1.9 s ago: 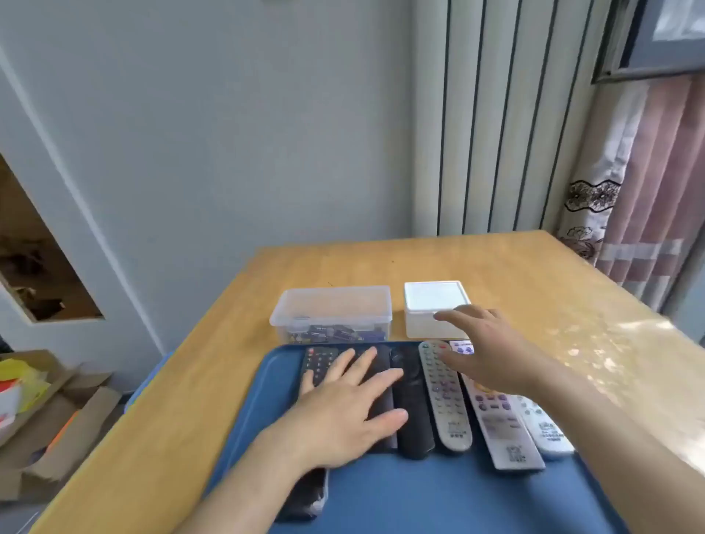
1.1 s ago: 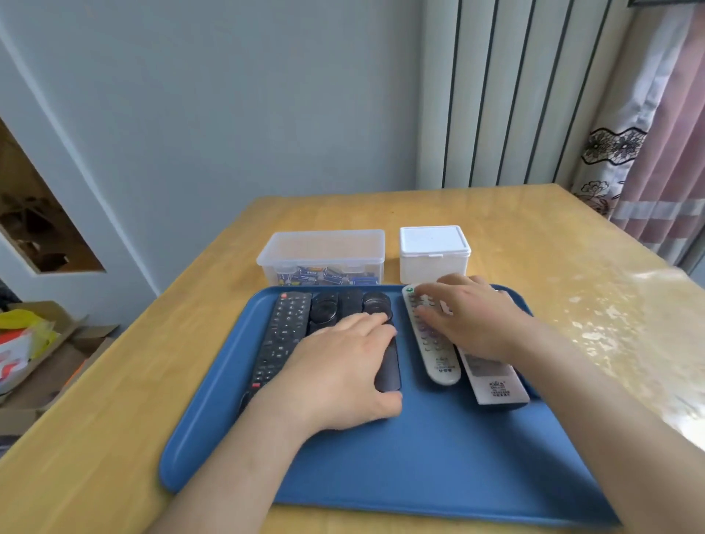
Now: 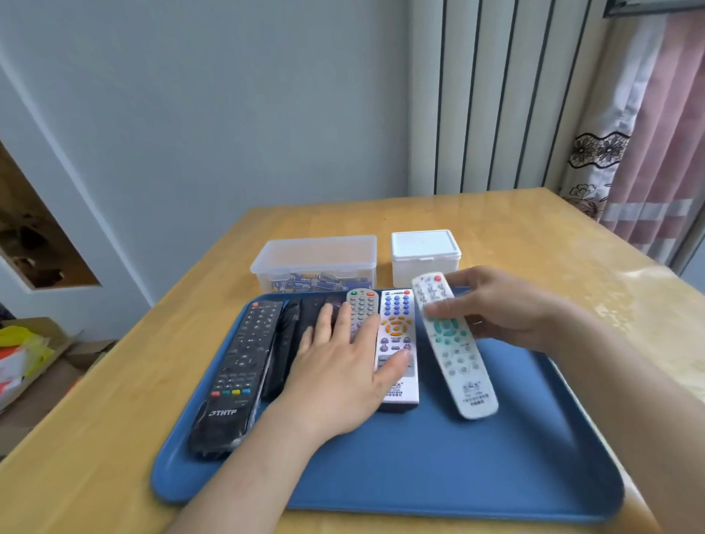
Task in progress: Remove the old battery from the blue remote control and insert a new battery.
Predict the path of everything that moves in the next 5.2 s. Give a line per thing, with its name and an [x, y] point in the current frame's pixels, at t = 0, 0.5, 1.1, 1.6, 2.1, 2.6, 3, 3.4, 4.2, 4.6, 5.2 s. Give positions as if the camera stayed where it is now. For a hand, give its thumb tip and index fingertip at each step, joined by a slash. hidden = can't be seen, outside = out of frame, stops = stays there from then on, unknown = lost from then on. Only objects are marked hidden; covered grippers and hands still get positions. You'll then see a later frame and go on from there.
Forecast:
blue remote control with white face: [454, 345] [439, 305] [404, 271] [320, 279] hidden hidden [343, 265] [458, 258] hidden hidden hidden
blue battery cover: hidden [432, 340] [394, 320] [367, 310] [381, 313] [387, 317] [371, 292] [469, 384] [521, 456] stops
red and black battery: hidden hidden hidden hidden hidden hidden hidden [454, 276] [451, 336] [448, 326] [470, 299]
red and black battery: hidden hidden hidden hidden hidden hidden hidden [464, 274] [463, 334] [456, 321] [461, 292]
left hand: [404, 351]/[377, 308] [327, 320]/[311, 291] [362, 268]/[386, 295] [346, 278]/[364, 310] [362, 287]/[367, 307] [397, 310]/[393, 279] [368, 279]/[364, 269] [468, 386]/[482, 374] [446, 340]/[431, 291] [429, 332]/[404, 252] [461, 346]/[453, 303]
right hand: [424, 315]/[416, 305] [425, 241]/[398, 267] [420, 216]/[407, 235] [371, 287]/[347, 296] [380, 283]/[347, 270] [398, 302]/[358, 278] [365, 274]/[341, 280] [440, 254]/[424, 247] [449, 337]/[407, 308] [447, 338]/[415, 292] [479, 292]/[457, 269]

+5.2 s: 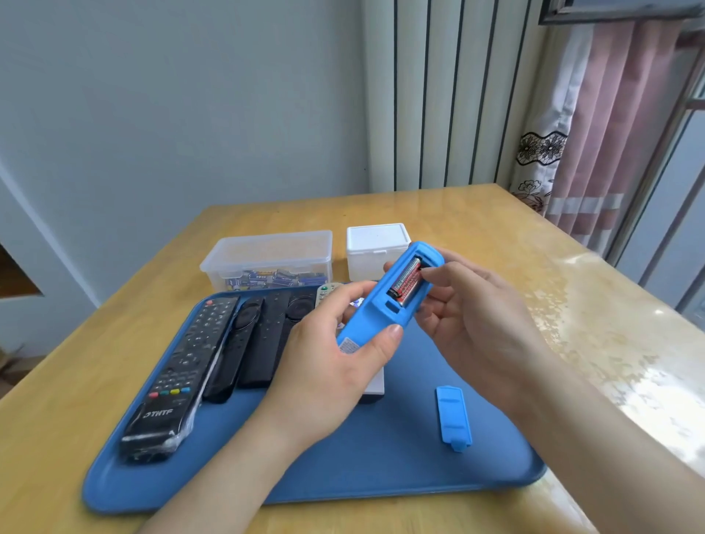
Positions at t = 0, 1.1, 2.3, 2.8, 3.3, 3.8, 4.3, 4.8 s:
blue remote control with white face: [388, 302] [354, 348] [356, 351] [372, 346] [390, 346] [390, 333] [386, 334] [385, 351]
red and black battery: [411, 285] [359, 302] [356, 300] [373, 303] [375, 299] [360, 291] [355, 291] [376, 295]
red and black battery: [402, 279] [350, 303] [347, 304] [362, 304] [366, 302] [352, 298] [344, 295] [366, 296]
left hand: [401, 330]/[394, 289] [353, 289]/[387, 265] [345, 290]/[376, 262] [355, 286]/[372, 261] [353, 280]/[363, 259] [345, 278]/[346, 251] [363, 312]/[355, 227] [374, 318]/[375, 249]
right hand: [420, 279]/[400, 257] [350, 314]/[334, 279] [350, 315]/[331, 275] [367, 296]/[341, 294] [381, 317]/[343, 299] [382, 338]/[333, 296] [357, 329]/[333, 285] [366, 303]/[343, 304]

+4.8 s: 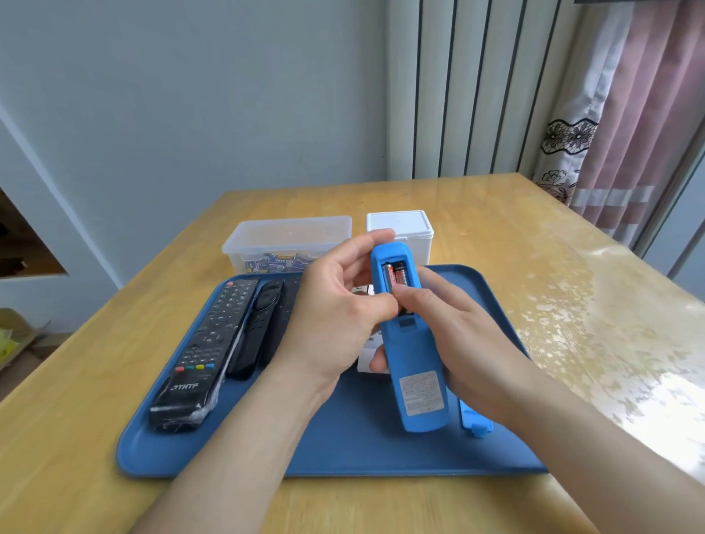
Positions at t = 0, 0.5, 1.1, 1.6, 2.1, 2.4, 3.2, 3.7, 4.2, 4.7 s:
blue remote control with white face: [409, 335] [407, 335] [404, 331] [399, 329] [393, 327] [420, 325] [440, 260] [426, 252] [438, 252] [453, 253]
red and black battery: [401, 279] [399, 282] [399, 286] [399, 288] [389, 288] [405, 275] [435, 294] [427, 294] [440, 293] [450, 297]
red and black battery: [391, 280] [391, 282] [391, 287] [393, 290] [394, 283] [394, 278] [447, 297] stops
left hand: [398, 302]/[401, 233] [382, 273]/[392, 237] [389, 275]/[399, 245] [393, 275]/[399, 243] [391, 299]/[402, 245] [381, 258]/[390, 244] [437, 304]/[428, 296] [437, 299]/[415, 291] [445, 306]/[424, 300] [450, 311]/[442, 295]
right hand: [390, 287]/[367, 287] [387, 291]/[371, 300] [388, 301]/[375, 296] [393, 311]/[372, 293] [388, 313]/[366, 298] [398, 293]/[384, 287] [441, 249]/[411, 249] [422, 284]/[404, 287] [431, 281]/[401, 279] [449, 295]/[436, 278]

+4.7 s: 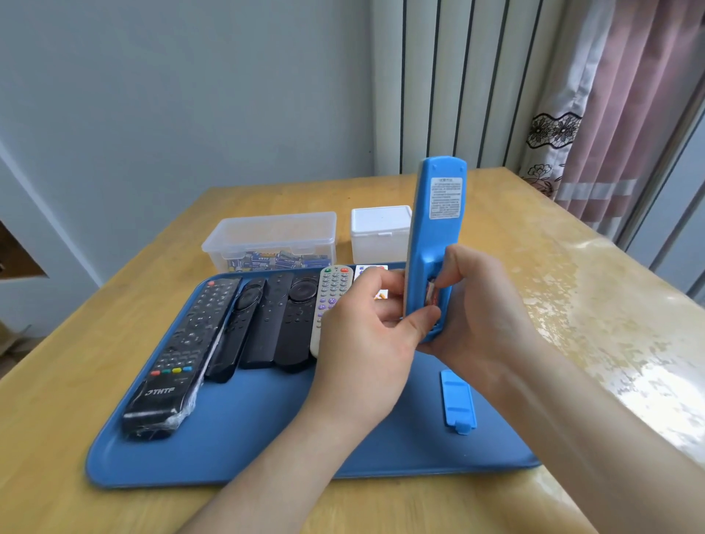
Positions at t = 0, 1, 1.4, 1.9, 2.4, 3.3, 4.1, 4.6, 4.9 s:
blue remote control with white face: [434, 248] [401, 254] [430, 246] [402, 303] [411, 304] [371, 322] [371, 320] [383, 320] [403, 309]
red and black battery: [431, 293] [400, 288] [415, 416] [368, 411] [368, 411] hidden hidden hidden hidden
red and black battery: [424, 292] [416, 296] [450, 280] [410, 260] [395, 255] [351, 279] [350, 282] [351, 283] hidden
left hand: [433, 307]/[424, 291] [415, 300]/[405, 264] [423, 394]/[429, 388] [391, 275]/[386, 229] [397, 268]/[391, 258] [343, 258]/[364, 248] [343, 271]/[357, 254] [337, 287]/[355, 241] [371, 289]/[390, 254]
right hand: [430, 291]/[417, 274] [398, 274]/[386, 255] [433, 261]/[427, 230] [417, 246]/[403, 241] [406, 244]/[373, 248] [362, 276]/[332, 248] [359, 286]/[336, 248] [374, 271]/[346, 252] [399, 257]/[373, 259]

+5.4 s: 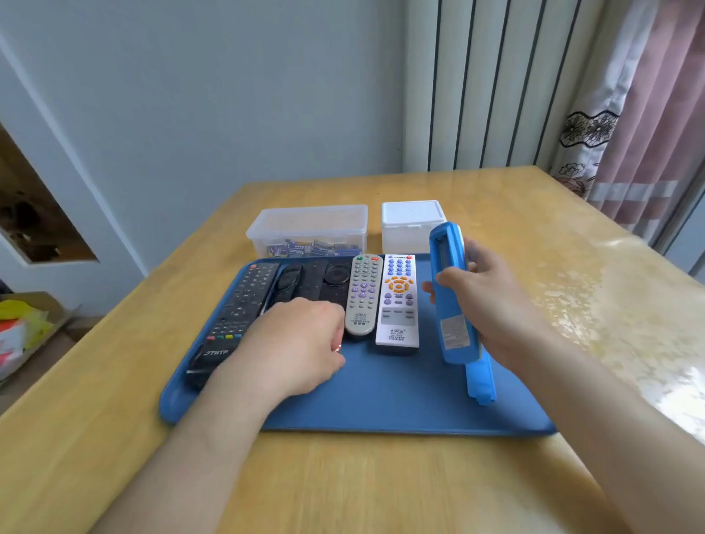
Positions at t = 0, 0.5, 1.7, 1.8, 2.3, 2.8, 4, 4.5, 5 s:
blue remote control with white face: [453, 294] [457, 329] [457, 329] [457, 329] [457, 329] [466, 344] [469, 333] stops
small white box with hinged lid: [412, 226] [412, 226] [421, 223] [423, 224] [427, 227] [419, 219] stops
left hand: [342, 351]/[333, 344] [377, 224]/[403, 234] [387, 171]/[396, 155] [393, 180]/[403, 146] [397, 187]/[429, 172] [496, 321]/[479, 321] [330, 247]/[346, 247] [268, 246]/[282, 224] [271, 227]/[281, 218]
right hand: [443, 274]/[430, 253] [451, 271]/[452, 223] [431, 252]/[441, 177] [426, 252]/[437, 184] [436, 255]/[441, 202] [459, 233]/[448, 218] [472, 286]/[459, 288] [374, 234]/[362, 213] [335, 222]/[341, 214]

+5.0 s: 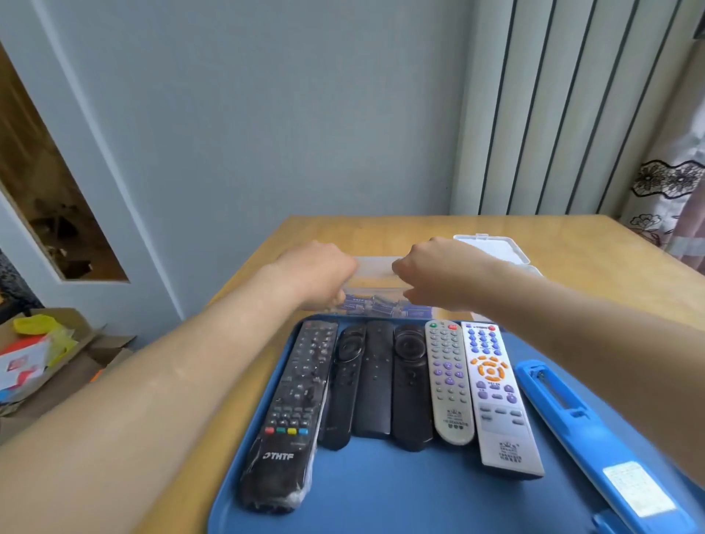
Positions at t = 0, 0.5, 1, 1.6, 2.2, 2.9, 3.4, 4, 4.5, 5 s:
blue remote control with white face: [598, 445] [598, 445] [598, 445] [598, 445] [598, 445] [598, 445] [578, 368] [575, 369] [551, 379] [529, 382]
black and silver battery: hidden hidden hidden hidden [380, 254] [479, 343] [524, 366] [551, 362] [562, 360] [548, 343]
black and silver battery: hidden hidden hidden hidden [409, 242] [473, 350] [510, 370] hidden hidden [506, 349]
left hand: [333, 281]/[342, 271] [350, 258]/[345, 260] [337, 280]/[371, 283] [391, 289]/[401, 292] [390, 257]/[388, 239] [516, 328]/[498, 346] [576, 367]/[581, 358] [575, 357]/[576, 334] [580, 363]/[583, 328] [551, 361]/[559, 325]
right hand: [407, 282]/[413, 272] [414, 210]/[440, 205] [403, 272]/[419, 271] [417, 276]/[406, 273] [407, 240]/[406, 253] [538, 412]/[567, 374] [561, 392]/[555, 355] [567, 365]/[549, 350] [545, 385]/[545, 377] [534, 410]/[521, 372]

